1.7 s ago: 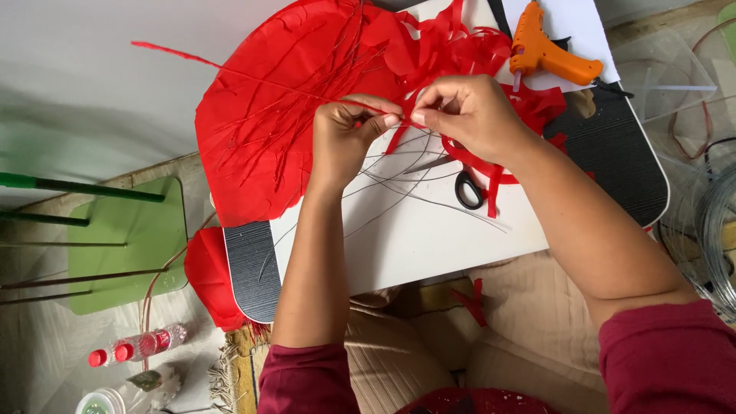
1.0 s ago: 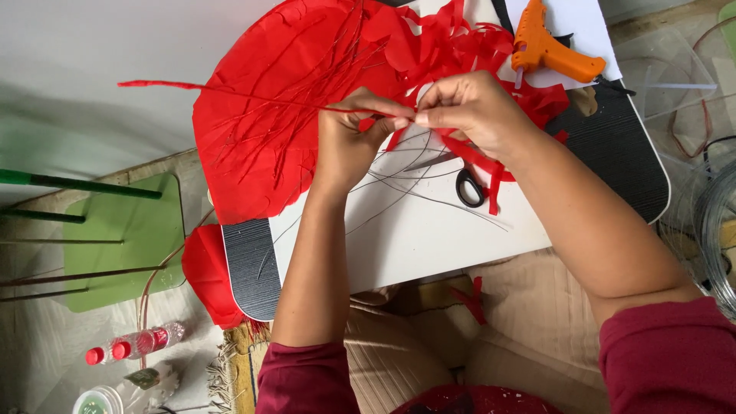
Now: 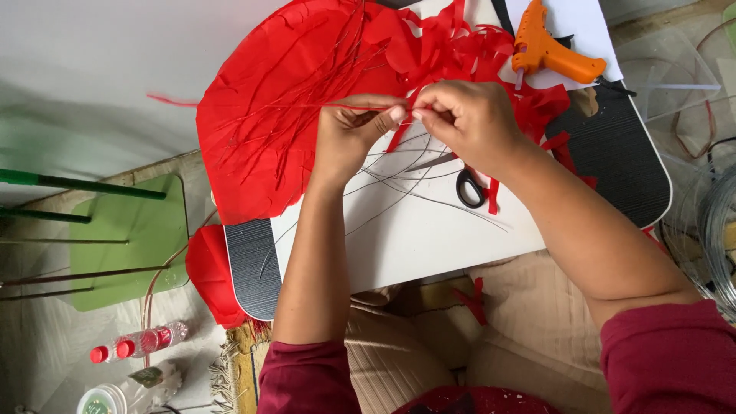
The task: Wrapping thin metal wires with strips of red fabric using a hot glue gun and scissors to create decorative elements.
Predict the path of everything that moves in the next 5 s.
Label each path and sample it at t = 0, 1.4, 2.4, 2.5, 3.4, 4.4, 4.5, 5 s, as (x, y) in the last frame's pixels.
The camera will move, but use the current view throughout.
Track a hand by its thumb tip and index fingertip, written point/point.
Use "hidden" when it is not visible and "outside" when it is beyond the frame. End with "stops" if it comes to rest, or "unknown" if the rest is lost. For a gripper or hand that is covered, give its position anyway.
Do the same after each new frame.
red-wrapped thin wire: (297, 106) (279, 104) (250, 107) stops
orange hot glue gun: (545, 49) (549, 25) (457, 86) (456, 87) (453, 91) (459, 84) (461, 84) (456, 88)
long red fabric strip: (435, 117) (465, 172) (451, 160) stops
left hand: (402, 116)/(403, 103) (342, 79)/(355, 84) (343, 77)/(350, 88) (346, 77)/(353, 89) (344, 78)/(351, 89) (348, 76)/(349, 92) stops
right hand: (421, 114)/(422, 111) (557, 59)/(575, 18) (452, 114)/(464, 85) (451, 115)/(462, 83) (454, 117)/(468, 87) stops

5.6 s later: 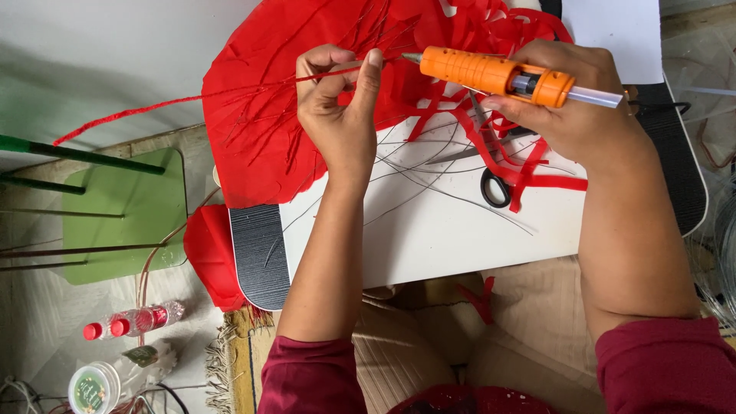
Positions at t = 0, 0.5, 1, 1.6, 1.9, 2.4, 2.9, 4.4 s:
red-wrapped thin wire: (262, 85) (260, 89) (251, 91) (267, 82) (307, 80) (303, 99) (318, 117) (324, 85)
orange hot glue gun: (495, 76) (496, 78) (520, 37) (576, 23) (604, 45) stops
long red fabric strip: (489, 160) (490, 161) (495, 166) (498, 168) (500, 164) (481, 167) (464, 158) (497, 161)
left hand: (380, 58)/(378, 76) (380, 59)/(378, 76) (373, 57)/(374, 77) (370, 61)/(370, 87) (389, 63)/(387, 91) (413, 83)/(410, 99) (427, 80)/(424, 85) (430, 87)/(426, 93)
right hand: (489, 105)/(514, 77) (492, 108)/(515, 80) (516, 72)/(545, 39) (572, 49)/(596, 14) (491, 65)/(507, 11) (433, 101)/(435, 71) (449, 99)/(445, 96) (455, 106)/(459, 86)

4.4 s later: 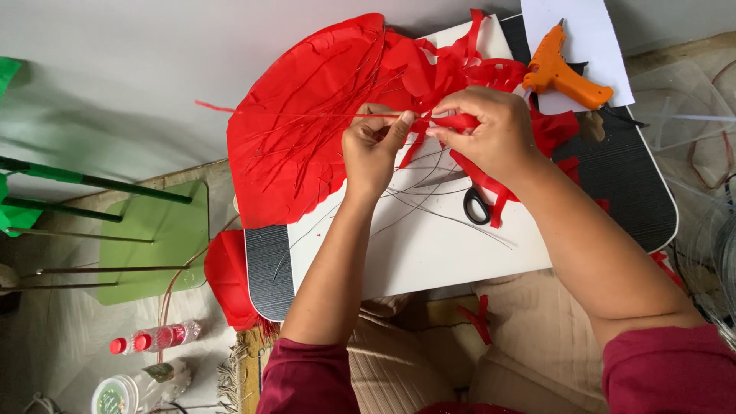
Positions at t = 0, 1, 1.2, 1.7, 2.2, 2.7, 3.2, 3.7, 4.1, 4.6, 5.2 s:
red-wrapped thin wire: (322, 115) (335, 119) (335, 121) (338, 83) (316, 79) (340, 73) (346, 71) (345, 76) (343, 80) (322, 88) (291, 97)
long red fabric strip: (474, 175) (475, 171) (474, 175) (473, 176) (475, 179) (470, 180) (486, 173) (487, 178) (458, 189) (485, 246) (476, 253)
left hand: (413, 114)/(411, 119) (426, 131)/(421, 108) (416, 120)/(411, 127) (426, 127)/(416, 117) (362, 105)/(364, 95) (423, 135)/(415, 129) (405, 123)/(406, 129) (413, 133)/(414, 138) (392, 132)/(392, 134) (389, 128)/(387, 123) (381, 124)/(377, 117)
right hand: (435, 129)/(435, 111) (440, 121)/(438, 118) (438, 116)/(432, 116) (437, 127)/(433, 125) (420, 145)/(419, 142) (426, 133)/(423, 132) (455, 98)/(446, 90) (433, 135)/(431, 133) (470, 195)/(454, 219) (491, 178)/(498, 181) (512, 187)/(540, 163)

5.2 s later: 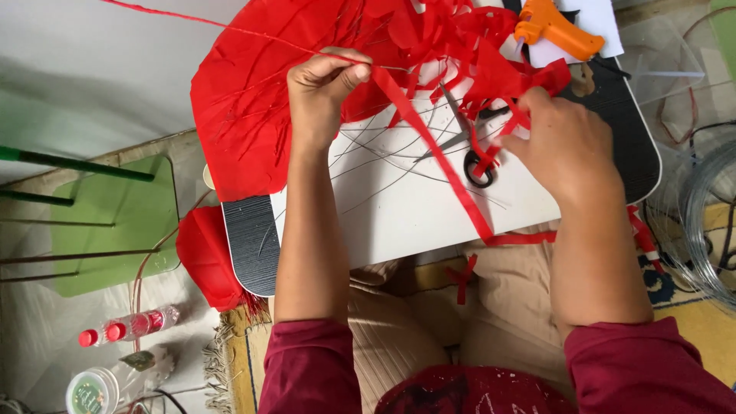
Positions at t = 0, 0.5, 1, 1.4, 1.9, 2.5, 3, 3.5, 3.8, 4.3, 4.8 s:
red-wrapped thin wire: (262, 36) (275, 36) (279, 35) (332, 27) (311, 31) (347, 37) (452, 68) (406, 58) (410, 60) (409, 55) (390, 55)
black-handled scissors: (469, 135) (469, 135) (469, 135) (469, 135) (469, 135) (469, 135) (505, 161) (518, 165) (563, 110) (602, 87) (711, 80)
long red fabric strip: (469, 207) (463, 208) (459, 207) (457, 198) (480, 209) (461, 217) (465, 216) (461, 213) (448, 221) stops
left hand: (367, 70)/(362, 62) (375, 74)/(370, 65) (377, 74)/(375, 64) (398, 77)/(400, 72) (381, 67)/(380, 60) (408, 93)/(409, 87) (478, 137)/(478, 136) (426, 113)/(439, 104) (422, 118)/(421, 120) (425, 120)/(424, 126) (429, 124)/(435, 120)
right hand: (502, 139)/(530, 114) (537, 51)/(552, 39) (544, 104)/(548, 103) (417, 119)/(410, 137) (488, 164)/(482, 162) (518, 189)/(514, 154) (522, 175)/(508, 143) (552, 183)/(522, 152) (564, 155)/(564, 110) (605, 129)/(593, 91) (668, 105)/(706, 53)

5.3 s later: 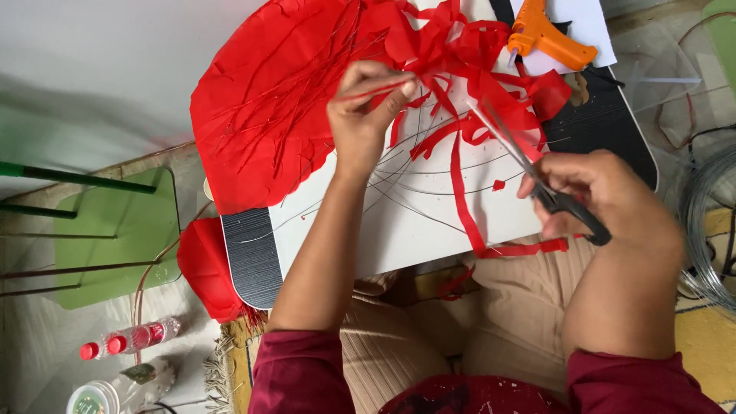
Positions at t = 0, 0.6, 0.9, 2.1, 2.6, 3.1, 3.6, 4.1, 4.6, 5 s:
red-wrapped thin wire: (333, 100) (369, 211) (396, 224) (404, 167) (327, 108) (310, 78) (299, 55) (333, 120) (340, 84) (337, 83)
black-handled scissors: (531, 173) (504, 150) (539, 138) (504, 140) (478, 150) stops
long red fabric strip: (463, 213) (459, 187) (460, 203) (458, 214) stops
tangle of red fabric scraps: (483, 71) (483, 71) (483, 71) (483, 71) (497, 68) (484, 45) stops
left hand: (412, 88)/(410, 75) (444, 104)/(445, 99) (464, 118)/(468, 114) (457, 116)/(457, 114) (438, 102)/(433, 88) (448, 115)/(445, 104) (459, 121)/(459, 113) (451, 117)/(452, 91) (445, 112)/(439, 108) (438, 106)/(431, 108)
right hand: (541, 245)/(523, 198) (509, 174)/(459, 193) (550, 157)/(489, 183) (496, 155)/(467, 176) (503, 123)/(508, 105) (470, 116)/(479, 95) (461, 121)/(459, 124) (458, 120)/(459, 112) (465, 110)/(455, 116) (444, 124)/(452, 87)

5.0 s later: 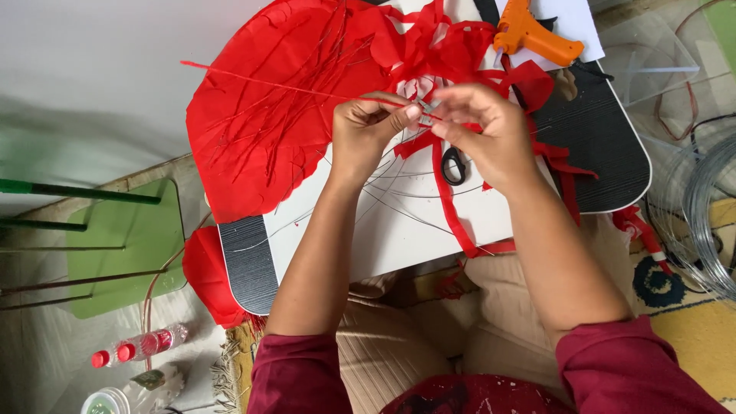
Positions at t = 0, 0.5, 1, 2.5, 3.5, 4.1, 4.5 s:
red-wrapped thin wire: (322, 94) (309, 98) (301, 102) (286, 107) (267, 126) stops
orange hot glue gun: (529, 32) (529, 32) (529, 32) (527, 27) (423, 72) (418, 77) (426, 76)
left hand: (421, 112)/(414, 113) (392, 91)/(392, 83) (371, 92)/(369, 79) (337, 83)/(336, 71) (327, 80)/(322, 70) stops
right hand: (429, 128)/(435, 91) outside (478, 38)/(464, 28) (540, 60)/(556, 33) (422, 100)/(425, 74) (421, 99)/(420, 73) (426, 93)/(429, 71)

